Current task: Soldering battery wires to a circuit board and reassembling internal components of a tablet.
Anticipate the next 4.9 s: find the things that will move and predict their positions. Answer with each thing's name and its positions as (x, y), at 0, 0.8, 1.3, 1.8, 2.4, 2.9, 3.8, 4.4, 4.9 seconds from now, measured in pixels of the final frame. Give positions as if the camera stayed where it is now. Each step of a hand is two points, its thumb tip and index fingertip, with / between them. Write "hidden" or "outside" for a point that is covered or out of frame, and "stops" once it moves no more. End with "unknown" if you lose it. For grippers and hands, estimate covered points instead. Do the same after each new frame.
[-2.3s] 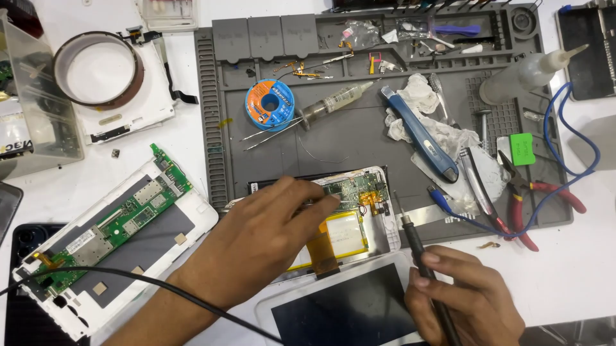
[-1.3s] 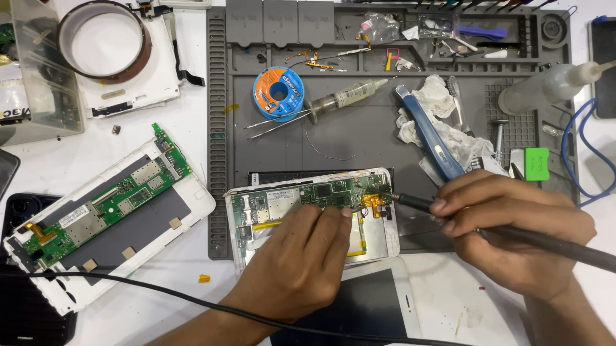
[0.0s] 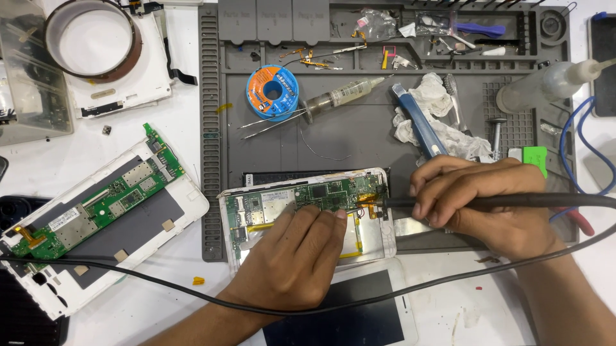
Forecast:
right hand: (432, 216)/(437, 225) (431, 214)/(439, 225) (430, 217)/(440, 224) (435, 216)/(443, 230) (444, 224)/(445, 239) (451, 227)/(450, 244) (444, 227)/(446, 242) (422, 210)/(434, 217) (421, 207)/(433, 217)

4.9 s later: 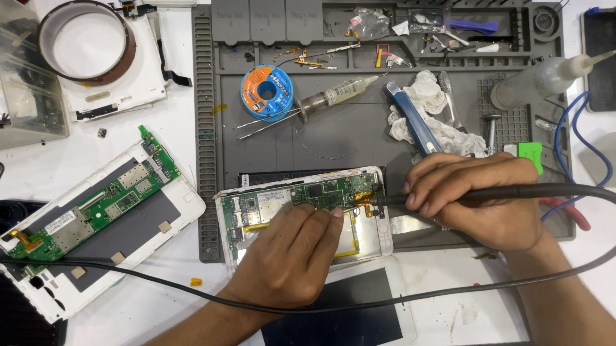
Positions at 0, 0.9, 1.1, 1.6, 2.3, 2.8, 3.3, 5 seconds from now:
black soldering iron: (496, 193) (496, 195) (496, 197) (500, 195) (503, 193) (506, 207) (467, 259) hidden
left hand: (334, 219)/(336, 215) (337, 219)/(337, 214) (335, 222)/(337, 215) (338, 219)/(341, 213) (338, 221)/(341, 215) (323, 235)/(332, 211) (246, 268)/(252, 234) outside
right hand: (416, 204)/(429, 214) (417, 209)/(429, 216) (416, 210)/(429, 217) (420, 209)/(429, 223) (432, 212)/(440, 219) (450, 188)/(453, 198) (445, 300)/(424, 288) (465, 144)/(465, 145)

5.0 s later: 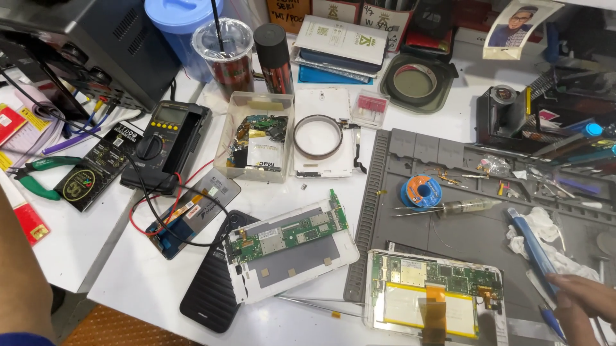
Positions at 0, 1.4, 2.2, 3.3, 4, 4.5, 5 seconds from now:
left hand: (51, 61)/(51, 58) (253, 200)/(262, 190) (423, 285)/(425, 279) (414, 275)/(416, 278) (422, 277)/(418, 280) (395, 280)/(415, 282) (416, 292)/(422, 276)
right hand: (551, 273)/(548, 276) (549, 317)/(546, 302) (442, 297)/(440, 277) (438, 287)/(436, 281) (440, 284)/(437, 286) (437, 284)/(434, 285) (445, 289)/(440, 281)

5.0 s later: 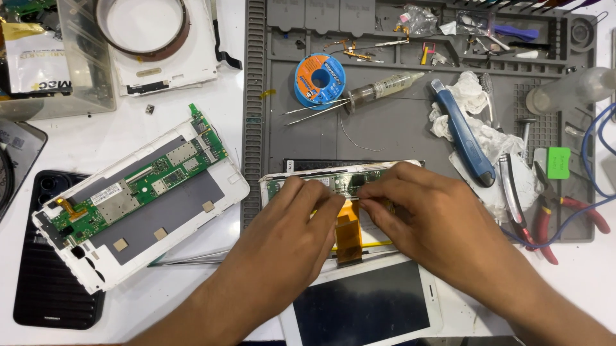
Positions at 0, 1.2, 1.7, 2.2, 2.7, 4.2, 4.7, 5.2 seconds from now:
white-framed tablet screen with orange ribbon cable: (361, 308) (361, 308) (361, 313) (358, 314) (360, 332) (357, 299) (352, 293) (356, 292)
left hand: (331, 220)/(338, 198) (344, 261)/(344, 219) (340, 268)/(353, 221) (341, 271)/(356, 222) (337, 271)/(359, 233) (323, 241)/(333, 214) (323, 242)/(333, 221) (328, 241)/(348, 216)
right hand: (366, 208)/(361, 198) (377, 262)/(371, 223) (378, 281)/(374, 268) (358, 339)/(376, 260) outside/(373, 274) (374, 285)/(366, 237) (368, 272)/(356, 227) (371, 274)/(363, 221)

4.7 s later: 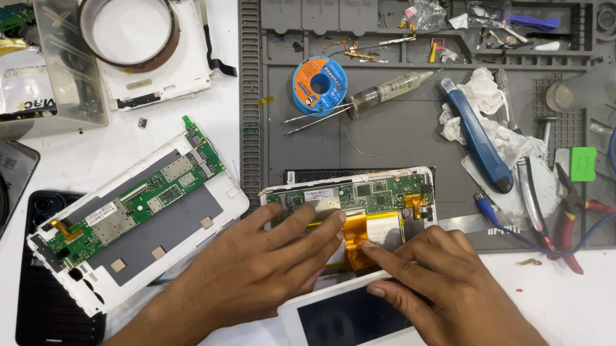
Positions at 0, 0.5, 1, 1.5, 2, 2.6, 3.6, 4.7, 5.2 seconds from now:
white-framed tablet screen with orange ribbon cable: (358, 315) (363, 313) (366, 318) (363, 311) (382, 317) (367, 315) (359, 307) (356, 312) (355, 312)
left hand: (325, 263)/(335, 239) (330, 262)/(352, 235) (330, 291)/(357, 262) (320, 299)/(355, 259) (348, 315)/(366, 297) outside/(350, 288) (335, 298)/(349, 239) (358, 332)/(358, 241) (357, 329)/(360, 242)
right hand: (375, 291)/(361, 243) (378, 293)/(368, 237) (400, 299)/(392, 247) (392, 291)/(378, 239) (431, 310)/(411, 253) (399, 292)/(380, 258) (374, 285)/(367, 251) (367, 293)/(361, 253) (366, 295)/(363, 252)

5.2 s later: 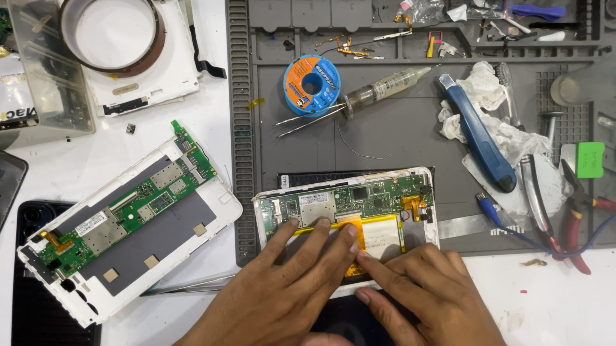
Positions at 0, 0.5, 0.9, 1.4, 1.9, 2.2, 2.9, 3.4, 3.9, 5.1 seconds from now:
left hand: (354, 334)/(355, 245) (357, 337)/(357, 247) (349, 319)/(353, 248) (362, 341)/(354, 243) (362, 340)/(353, 243) (362, 343)/(353, 241) (335, 253)/(332, 209) (359, 219)/(336, 167) (350, 204)/(345, 170) (357, 208)/(344, 168)
right hand: (363, 298)/(359, 255) (360, 295)/(362, 251) (359, 294)/(361, 250) (359, 296)/(363, 248) (344, 282)/(362, 225) (342, 279)/(362, 222) (349, 271)/(361, 219) (369, 253)/(384, 247) (369, 257)/(369, 229) (361, 261)/(363, 233)

